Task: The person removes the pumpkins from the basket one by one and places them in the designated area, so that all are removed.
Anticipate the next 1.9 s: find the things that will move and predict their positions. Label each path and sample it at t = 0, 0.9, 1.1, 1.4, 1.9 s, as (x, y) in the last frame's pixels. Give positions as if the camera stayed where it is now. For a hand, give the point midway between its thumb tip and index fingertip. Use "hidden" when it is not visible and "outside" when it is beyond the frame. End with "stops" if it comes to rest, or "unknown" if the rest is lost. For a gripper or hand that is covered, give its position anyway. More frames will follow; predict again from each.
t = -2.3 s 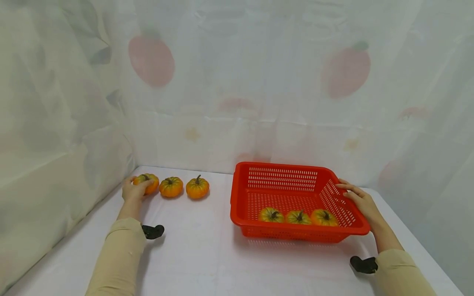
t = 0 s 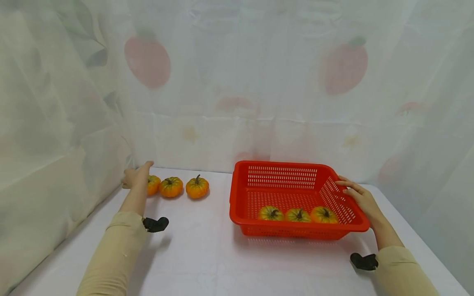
left hand: (134, 166) (177, 152) (189, 149) (207, 149) (237, 156)

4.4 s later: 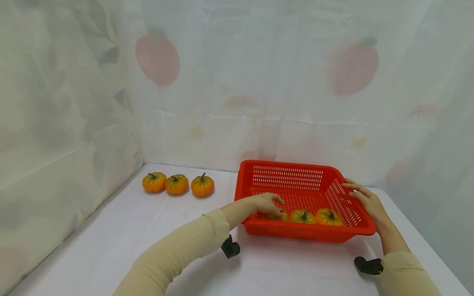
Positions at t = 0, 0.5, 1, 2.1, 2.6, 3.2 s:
small orange pumpkin: (277, 215) (278, 215) (279, 215) (282, 199) (276, 187) (262, 181)
left hand: (280, 213) (278, 217) (278, 217) (280, 191) (274, 178) (256, 173)

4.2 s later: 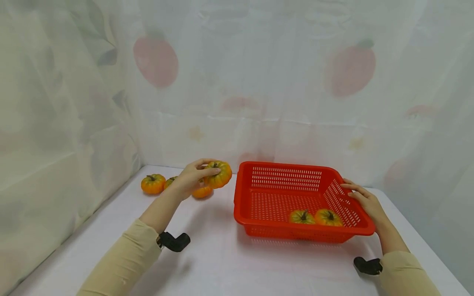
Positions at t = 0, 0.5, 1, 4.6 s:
small orange pumpkin: (217, 174) (203, 180) (198, 191) (193, 207)
left hand: (212, 166) (199, 172) (194, 185) unknown

